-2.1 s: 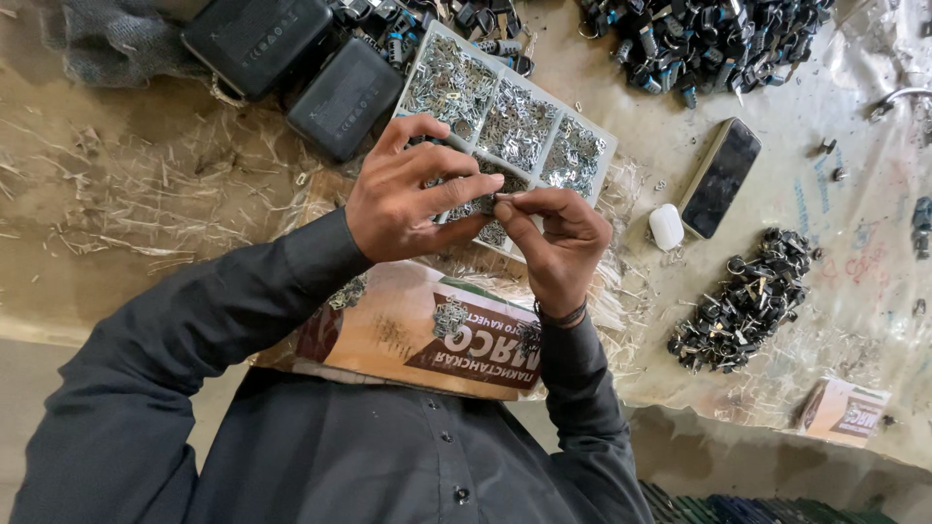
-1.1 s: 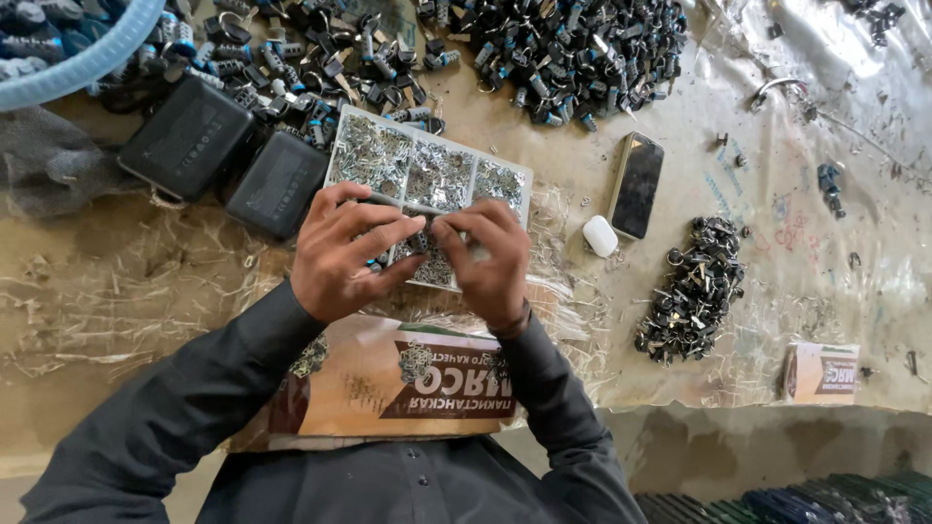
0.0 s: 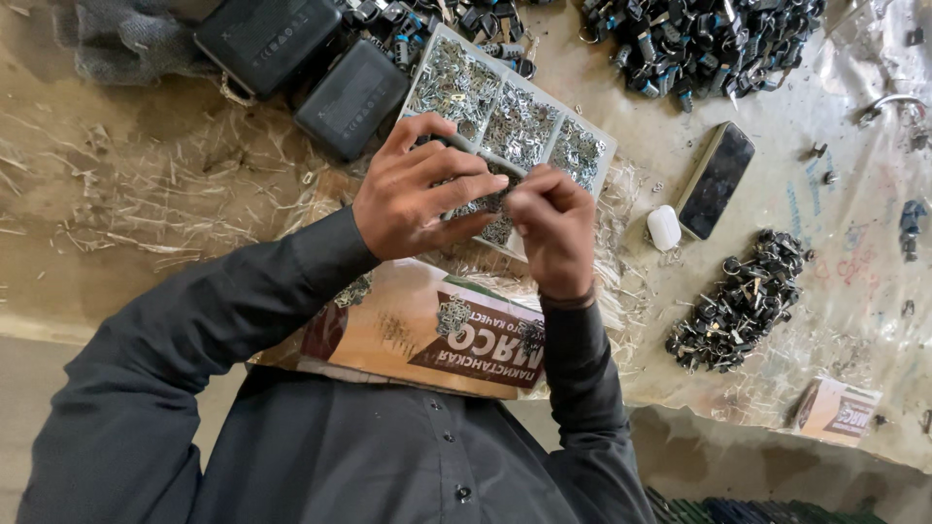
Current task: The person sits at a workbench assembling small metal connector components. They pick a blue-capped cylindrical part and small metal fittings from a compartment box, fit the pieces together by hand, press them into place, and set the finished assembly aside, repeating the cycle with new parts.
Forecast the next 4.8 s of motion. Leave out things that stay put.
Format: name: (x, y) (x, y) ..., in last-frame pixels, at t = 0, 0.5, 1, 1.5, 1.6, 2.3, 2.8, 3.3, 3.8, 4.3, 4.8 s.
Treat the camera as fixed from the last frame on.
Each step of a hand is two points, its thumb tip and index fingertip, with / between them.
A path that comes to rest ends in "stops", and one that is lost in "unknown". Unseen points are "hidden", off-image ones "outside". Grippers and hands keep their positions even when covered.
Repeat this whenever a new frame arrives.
blue-capped lock cylinder: (499, 198) (501, 199) (496, 196) (497, 195) (496, 197) (473, 214) (443, 189) (459, 159) (465, 191) (435, 431) (497, 464)
black-headed keys: hidden hidden hidden hidden hidden hidden hidden (781, 316) (617, 346) (606, 335) (618, 334)
left hand: (496, 210)/(507, 176) (493, 212)/(507, 179) (492, 205)/(507, 176) (492, 203)/(505, 177) (489, 203)/(505, 176) (471, 215)/(484, 192) (453, 201)/(447, 162) (464, 174)/(461, 138) (475, 208)/(469, 169) (436, 451)/(436, 410) (490, 476)/(502, 446)
right hand: (509, 195)/(517, 193) (524, 179)/(527, 180) (514, 200)/(512, 202) (514, 194)/(513, 193) (511, 194)/(513, 192) (484, 207)/(487, 194) (742, 272)/(773, 265) (777, 316)/(782, 306) (600, 335)/(618, 327) (595, 341)/(613, 335) outside

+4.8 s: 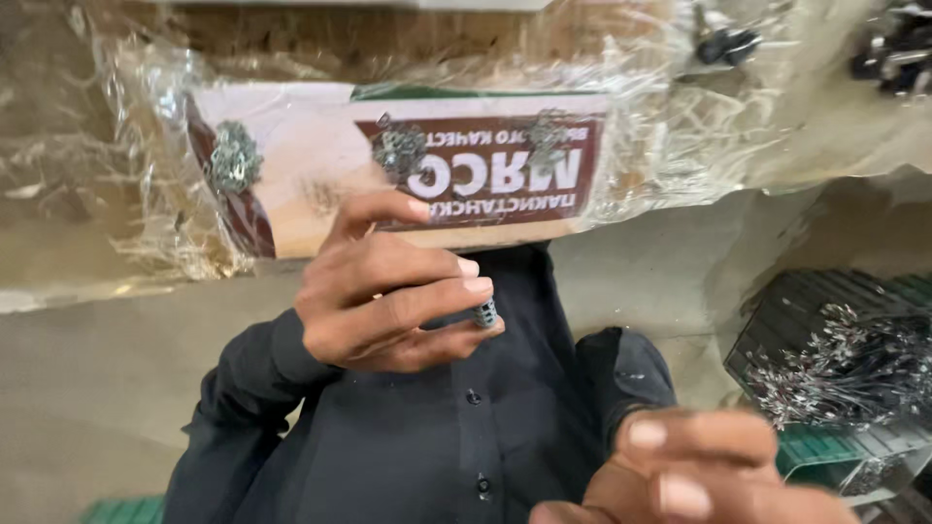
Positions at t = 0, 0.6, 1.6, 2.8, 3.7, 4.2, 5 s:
blue-capped lock cylinder: (486, 309) (469, 292) (465, 266) (397, 251) (460, 266) (472, 266) (480, 275)
left hand: (488, 325)/(476, 286) (474, 308)/(458, 268) (475, 288)/(448, 240) (408, 264)/(373, 228) (456, 292)/(443, 242) (469, 286)/(462, 241) (473, 294)/(477, 260)
right hand: (530, 456)/(637, 450) (504, 253)/(567, 177) (514, 253)/(524, 244) (453, 231)/(461, 176) (485, 258)/(490, 248) (479, 274)/(491, 260) (508, 275)/(522, 249)

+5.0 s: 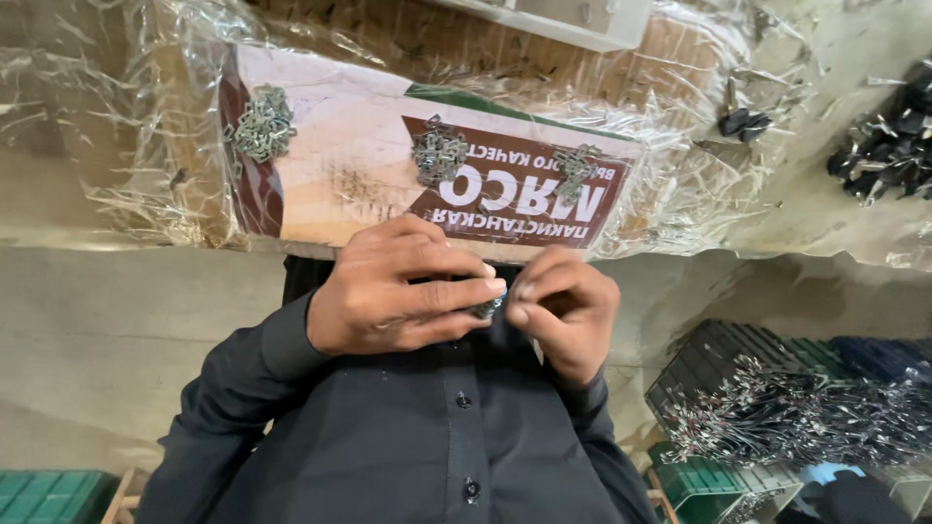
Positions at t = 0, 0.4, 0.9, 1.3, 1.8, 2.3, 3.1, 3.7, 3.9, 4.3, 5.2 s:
blue-capped lock cylinder: (491, 303) (428, 263) (475, 283) (404, 241) (402, 248) (424, 264) (474, 254) (444, 257) (271, 220) (218, 215) (428, 256)
left hand: (477, 319)/(493, 288) (419, 284)/(413, 238) (464, 299)/(474, 260) (414, 261)/(390, 214) (407, 270)/(387, 218) (426, 284)/(415, 237) (468, 277)/(465, 224) (444, 276)/(436, 236) (291, 250)/(242, 196) (247, 234)/(169, 186) (426, 281)/(411, 230)
right hand: (505, 302)/(523, 279) (475, 268)/(475, 245) (517, 247)/(531, 237) (562, 204)/(572, 193) (435, 242)/(457, 182) (473, 285)/(490, 280) (484, 250)/(507, 250) (476, 244)/(486, 227) (359, 228)/(363, 176) (341, 234)/(355, 157) (478, 244)/(495, 241)

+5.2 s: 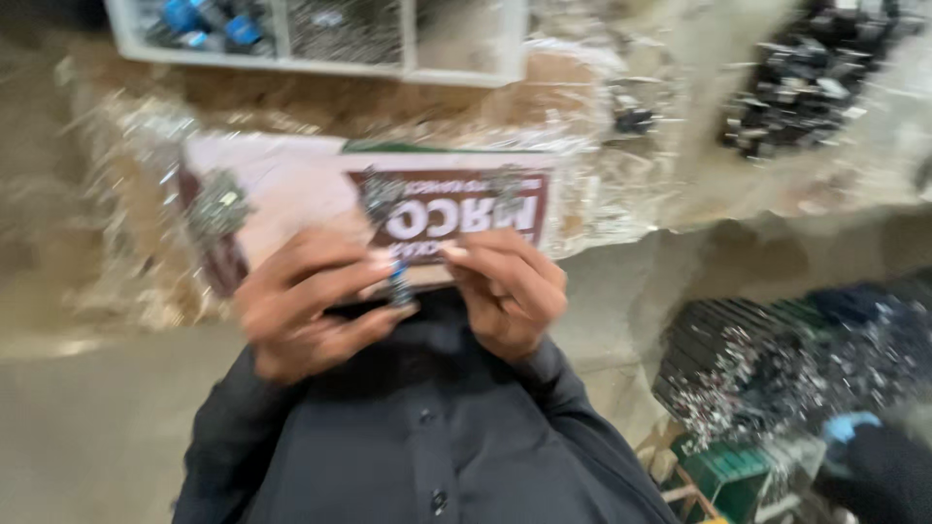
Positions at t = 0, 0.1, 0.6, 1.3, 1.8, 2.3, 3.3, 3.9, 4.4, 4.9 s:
blue-capped lock cylinder: (398, 282) (420, 279) (432, 282) (374, 283) (404, 281) (403, 289) (419, 297) (374, 298) (184, 306) (318, 260)
left hand: (401, 306)/(377, 262) (415, 299)/(398, 257) (430, 296)/(424, 261) (382, 304)/(353, 264) (405, 302)/(384, 262) (408, 309)/(391, 269) (415, 311)/(412, 277) (373, 324)/(340, 279) (211, 319)/(138, 296) (323, 281)/(289, 237)
right hand: (441, 264)/(454, 256) (454, 277)/(463, 273) (453, 282)/(460, 263) (433, 288)/(419, 276) (452, 266)/(464, 257) (443, 290)/(427, 285) (442, 300)/(434, 300) (412, 301)/(417, 276) (298, 291)/(294, 200) (375, 240)/(380, 235)

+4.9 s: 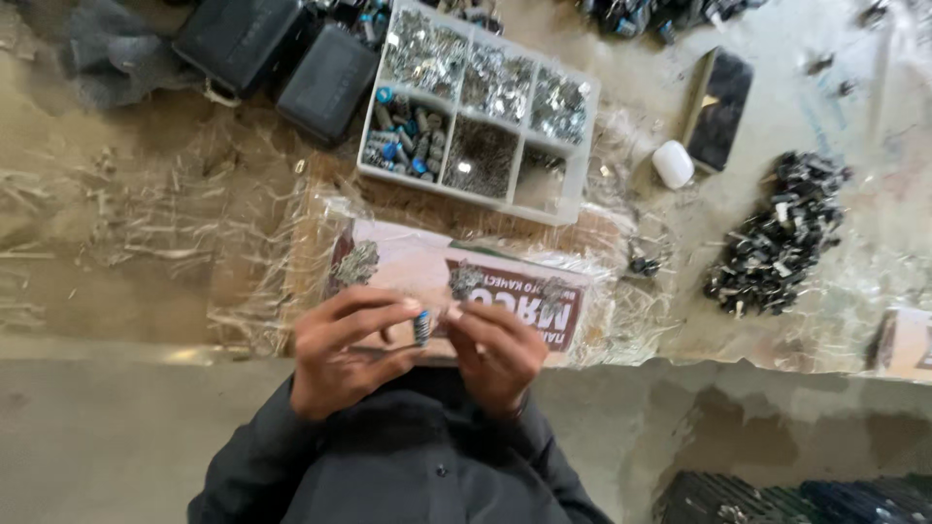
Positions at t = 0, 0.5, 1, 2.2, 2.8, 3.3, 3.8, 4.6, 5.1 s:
blue-capped lock cylinder: (421, 327) (455, 340) (469, 342) (519, 338) (487, 340) hidden hidden hidden hidden
black-headed keys: (642, 266) (642, 266) (642, 266) (572, 336) (512, 333) hidden hidden hidden hidden
left hand: (415, 346)/(410, 305) (450, 358)/(446, 316) (455, 362)/(465, 326) (513, 347)/(524, 324) (473, 350)/(481, 328) (424, 339)/(398, 293) (469, 368)/(466, 354) (474, 356)/(462, 309) (484, 346)/(474, 295)
right hand: (452, 324)/(461, 320) (462, 343)/(477, 342) (474, 341)/(480, 322) (562, 338)/(572, 320) (502, 345)/(509, 319) (602, 233)/(631, 173) (625, 334)/(617, 312) (585, 337)/(581, 319) (566, 319)/(562, 307)

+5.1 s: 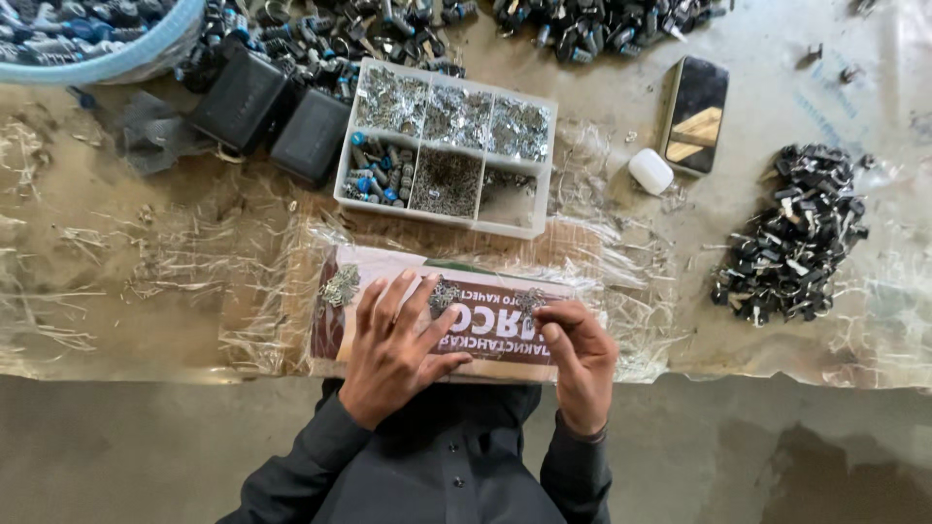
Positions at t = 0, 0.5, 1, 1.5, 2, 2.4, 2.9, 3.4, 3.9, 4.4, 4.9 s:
blue-capped lock cylinder: hidden hidden hidden hidden hidden (429, 156) (483, 197) (395, 150) (390, 173) (385, 169) (376, 171)
left hand: (466, 359)/(451, 309) (471, 310)/(464, 259) (479, 316)/(458, 254) (417, 184)/(422, 157) (393, 153)/(406, 149) (411, 161)/(421, 144) (464, 232)/(480, 192) (397, 167)/(406, 163) (379, 194)/(381, 163) (379, 189)/(373, 158) (367, 192)/(362, 162)
right hand: (546, 327)/(543, 316) (483, 330)/(487, 322) (484, 320)/(489, 317) (474, 349)/(483, 344) (470, 358)/(479, 354) (530, 339)/(541, 329) (481, 224)/(495, 202) (426, 178)/(438, 174) (410, 187)/(413, 187) (417, 178)/(418, 172) (411, 175)/(422, 170)

